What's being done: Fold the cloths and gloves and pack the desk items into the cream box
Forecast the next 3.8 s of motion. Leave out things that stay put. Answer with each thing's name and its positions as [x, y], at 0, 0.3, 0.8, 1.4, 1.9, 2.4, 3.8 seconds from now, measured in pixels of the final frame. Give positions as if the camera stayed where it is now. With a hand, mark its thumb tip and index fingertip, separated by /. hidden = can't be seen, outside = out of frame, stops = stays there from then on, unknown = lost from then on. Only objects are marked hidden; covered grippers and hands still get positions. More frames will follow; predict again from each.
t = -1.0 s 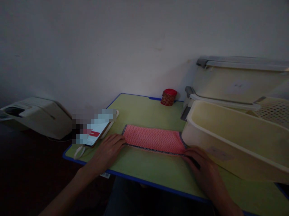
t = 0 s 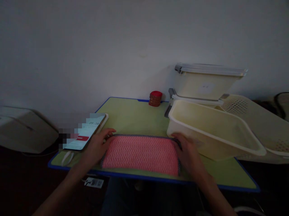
left hand: [113, 136]/[116, 132] [118, 136]/[121, 130] [133, 156]/[139, 142] [130, 157]/[137, 142] [144, 158]/[146, 142] [128, 160]/[132, 140] [118, 135]/[113, 135]
right hand: [174, 141]/[169, 137] [173, 146]/[165, 137] [147, 159]/[150, 142] [151, 163]/[152, 144] [148, 158]/[147, 143] [157, 162]/[157, 144] [174, 171]/[166, 167]

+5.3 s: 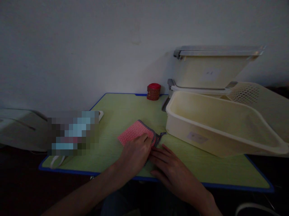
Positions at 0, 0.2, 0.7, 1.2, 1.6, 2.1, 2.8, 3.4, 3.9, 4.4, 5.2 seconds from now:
left hand: [147, 144]/[148, 145] [149, 146]/[150, 149] [150, 148]/[155, 156] [148, 155]/[150, 135] [149, 158]/[151, 135] unknown
right hand: [152, 171]/[144, 159] [151, 171]/[144, 160] [154, 167]/[147, 160] [154, 166]/[147, 160] [158, 162]/[152, 159] [154, 160]/[151, 144] [166, 150]/[158, 144] [167, 154]/[163, 143] [162, 156]/[152, 149] [154, 158]/[145, 149] [153, 153]/[149, 150]

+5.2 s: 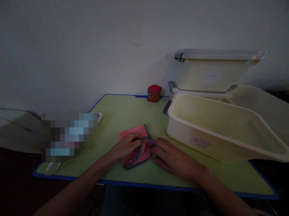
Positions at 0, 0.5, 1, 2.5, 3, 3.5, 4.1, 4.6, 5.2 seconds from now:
pink cloth with gray trim: [135, 146] [137, 147] [138, 146] [138, 144] [139, 145] [137, 142] [138, 141] stops
left hand: [142, 141]/[140, 145] [142, 139]/[141, 142] [140, 136]/[140, 136] [154, 158]/[155, 139] [142, 151]/[144, 134] [141, 162]/[143, 148] [130, 146]/[133, 149] [132, 132]/[130, 136] [128, 132]/[131, 130]
right hand: [154, 158]/[150, 155] [153, 151]/[151, 153] [153, 154]/[146, 150] [160, 158]/[150, 153] [160, 161]/[152, 156] [154, 154]/[147, 152] [151, 142]/[148, 142] [150, 133]/[148, 134] [150, 130]/[147, 130]

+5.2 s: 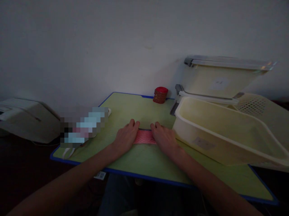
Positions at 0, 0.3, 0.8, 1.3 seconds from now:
pink cloth with gray trim: [144, 137] [144, 137] [142, 133] [141, 129]
left hand: [135, 129]/[137, 127] [136, 129]/[135, 129] [132, 124]/[130, 124] [133, 112]/[132, 108]
right hand: [156, 129]/[152, 129] [154, 130]/[153, 130] [153, 129]/[154, 131] [150, 130]/[152, 129]

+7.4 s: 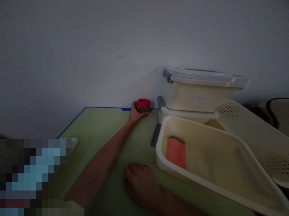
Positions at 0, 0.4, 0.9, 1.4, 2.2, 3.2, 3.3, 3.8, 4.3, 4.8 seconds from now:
red patterned round tin: [143, 106] [141, 109] [133, 122] [123, 142] [124, 143] [123, 143] stops
left hand: [147, 113]/[137, 101] [145, 115]/[138, 105] [137, 131]/[132, 116] [125, 157]/[122, 128] [117, 132]/[122, 131] [117, 136]/[123, 131] stops
right hand: [126, 178]/[125, 178] [126, 177]/[125, 177] [126, 174]/[126, 176] [134, 162]/[131, 152] [131, 132]/[123, 131] [130, 135]/[124, 133] [130, 135]/[124, 132] [126, 136]/[123, 132] stops

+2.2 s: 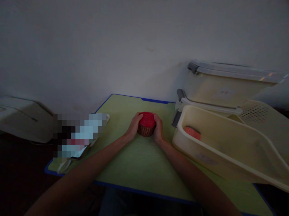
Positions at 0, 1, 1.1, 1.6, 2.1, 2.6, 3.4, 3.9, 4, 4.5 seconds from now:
left hand: [142, 114]/[145, 115] [143, 117]/[146, 114] [143, 116]/[146, 115] [145, 117]/[146, 114] [145, 118]/[146, 115] [144, 118]/[145, 114] [138, 116]/[147, 116] [142, 115]/[145, 116] [140, 112]/[144, 116] [134, 109]/[142, 116]

